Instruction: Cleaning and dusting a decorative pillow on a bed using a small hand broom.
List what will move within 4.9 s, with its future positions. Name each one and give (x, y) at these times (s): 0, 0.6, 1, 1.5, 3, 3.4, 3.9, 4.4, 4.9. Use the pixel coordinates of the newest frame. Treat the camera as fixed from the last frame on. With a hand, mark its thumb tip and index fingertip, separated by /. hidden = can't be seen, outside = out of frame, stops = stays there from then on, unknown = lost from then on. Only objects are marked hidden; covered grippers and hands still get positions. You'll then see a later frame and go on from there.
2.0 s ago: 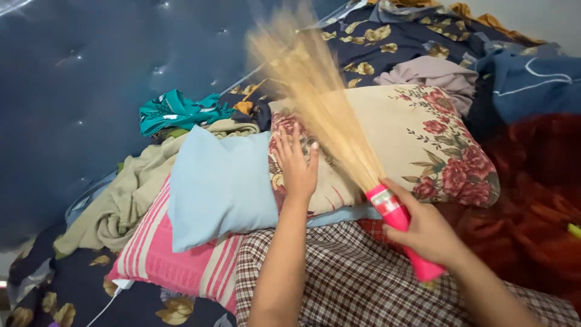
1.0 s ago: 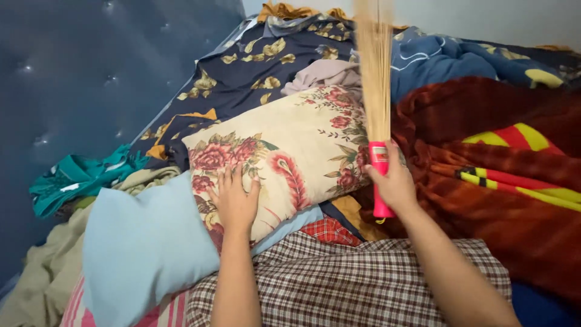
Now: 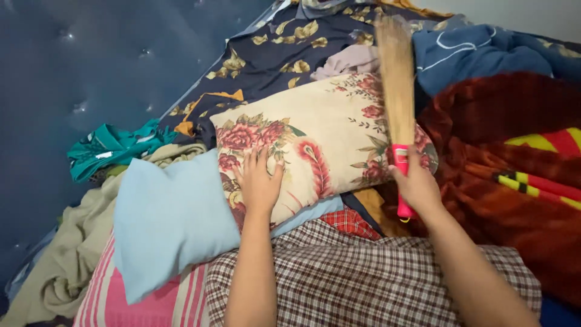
straw hand broom with pink handle: (400, 116) (383, 130) (371, 133) (304, 164) (388, 110) (360, 135) (302, 154) (324, 153) (327, 125)
left hand: (281, 165)/(264, 147) (281, 163)/(265, 145) (281, 165)/(264, 148) (268, 157)/(234, 145) (276, 164)/(263, 147) (276, 163)/(257, 145) (277, 164)/(238, 143) (269, 160)/(247, 145) (273, 164)/(259, 145)
right hand: (387, 171)/(406, 145) (377, 174)/(395, 147) (380, 177)/(387, 152) (344, 212)/(338, 178) (384, 166)/(401, 138) (373, 178)/(383, 152) (352, 216)/(342, 182) (359, 201)/(348, 178) (349, 183)/(364, 149)

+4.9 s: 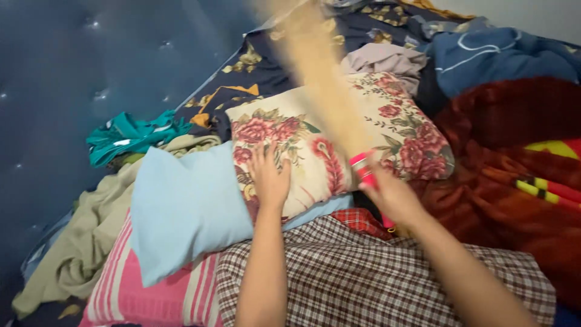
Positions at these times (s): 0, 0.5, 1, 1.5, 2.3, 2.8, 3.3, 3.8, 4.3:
straw hand broom with pink handle: (343, 123) (408, 105) (406, 112) (385, 132) (361, 123) (364, 125) (419, 120) (323, 165) (324, 151)
left hand: (287, 160)/(274, 141) (287, 160)/(276, 142) (287, 161)/(276, 144) (288, 160)/(276, 143) (290, 160)/(277, 142) (290, 155)/(273, 140) (289, 158)/(274, 139) (278, 152)/(252, 137) (286, 159)/(267, 143)
right hand: (363, 182)/(380, 148) (391, 167)/(418, 142) (397, 167)/(414, 140) (386, 181)/(392, 152) (379, 180)/(397, 147) (380, 181)/(398, 145) (411, 165)/(434, 142) (370, 214)/(362, 179) (356, 205)/(360, 168)

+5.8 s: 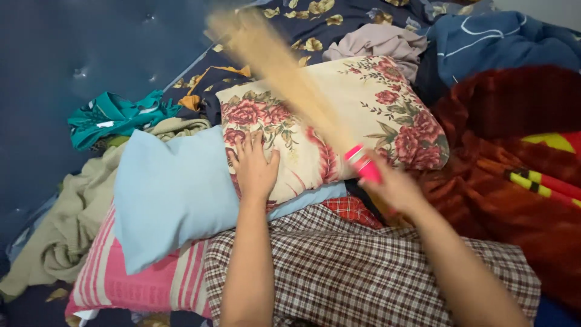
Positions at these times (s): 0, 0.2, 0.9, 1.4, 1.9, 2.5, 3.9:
straw hand broom with pink handle: (327, 123) (395, 103) (392, 106) (308, 113) (277, 133) (372, 181) (331, 167)
left hand: (276, 152)/(258, 131) (278, 152)/(260, 131) (279, 153)/(257, 133) (336, 166)/(297, 123) (290, 175)/(267, 134) (351, 220)/(350, 177) (333, 198)/(320, 152)
right hand: (358, 187)/(363, 153) (392, 161)/(414, 134) (386, 163)/(406, 135) (343, 203)/(340, 169) (385, 161)/(394, 138) (416, 145)/(436, 125) (401, 163)/(418, 136)

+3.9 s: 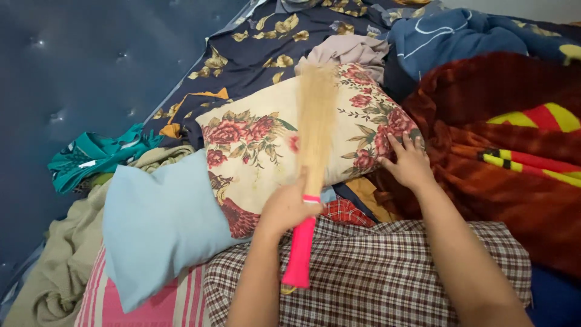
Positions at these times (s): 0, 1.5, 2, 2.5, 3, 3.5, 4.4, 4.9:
straw hand broom with pink handle: (312, 173) (299, 153) (296, 149) (302, 144) (327, 156) (341, 163) (319, 166) (306, 136)
left hand: (319, 202)/(300, 161) (318, 187)/(300, 151) (312, 187)/(294, 151) (315, 180)/(299, 151) (314, 193)/(315, 163) (328, 195)/(329, 169) (313, 193)/(313, 169) (316, 190)/(291, 148)

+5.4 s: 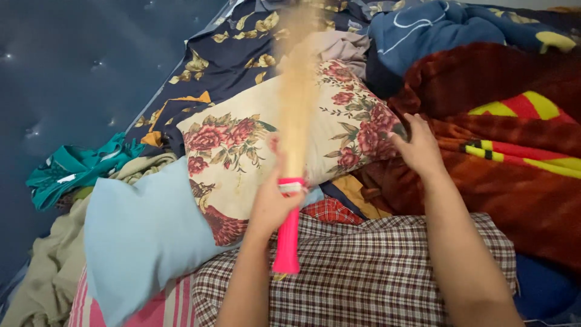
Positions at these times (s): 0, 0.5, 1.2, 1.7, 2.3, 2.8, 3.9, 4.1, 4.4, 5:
straw hand broom with pink handle: (293, 145) (309, 144) (314, 150) (292, 139) (290, 137) (292, 136) (303, 137) (330, 172) (301, 139) (296, 138)
left hand: (305, 195)/(286, 155) (317, 201)/(297, 155) (311, 214)/(296, 165) (307, 194)/(284, 148) (321, 190)/(285, 152) (322, 188)/(292, 155) (330, 189)/(300, 154) (336, 214)/(315, 173) (328, 190)/(294, 150) (326, 189)/(289, 150)
right hand: (391, 135)/(408, 113) (384, 137)/(406, 112) (386, 134)/(411, 113) (391, 130)/(413, 112) (383, 134)/(403, 115) (377, 138)/(393, 115) (374, 138)/(387, 117) stops

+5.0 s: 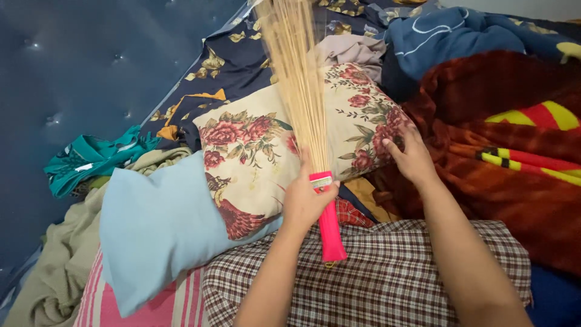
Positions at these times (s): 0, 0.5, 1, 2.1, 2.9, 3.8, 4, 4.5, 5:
straw hand broom with pink handle: (310, 134) (307, 136) (327, 150) (340, 152) (317, 163) (302, 125) (328, 128) (299, 149) (306, 124)
left hand: (338, 185)/(303, 146) (333, 187)/(300, 146) (334, 199)/(316, 156) (341, 202)/(329, 159) (329, 202)/(303, 158) (321, 175)/(300, 147) (309, 174)/(296, 142) (266, 170)/(242, 149) (266, 173)/(243, 156)
right hand: (386, 141)/(400, 122) (379, 144)/(400, 121) (373, 160)/(385, 132) (375, 160)/(387, 132) (375, 160)/(387, 133) (343, 172)/(340, 151) (348, 188)/(349, 148) (338, 197)/(322, 156) (322, 175)/(325, 132)

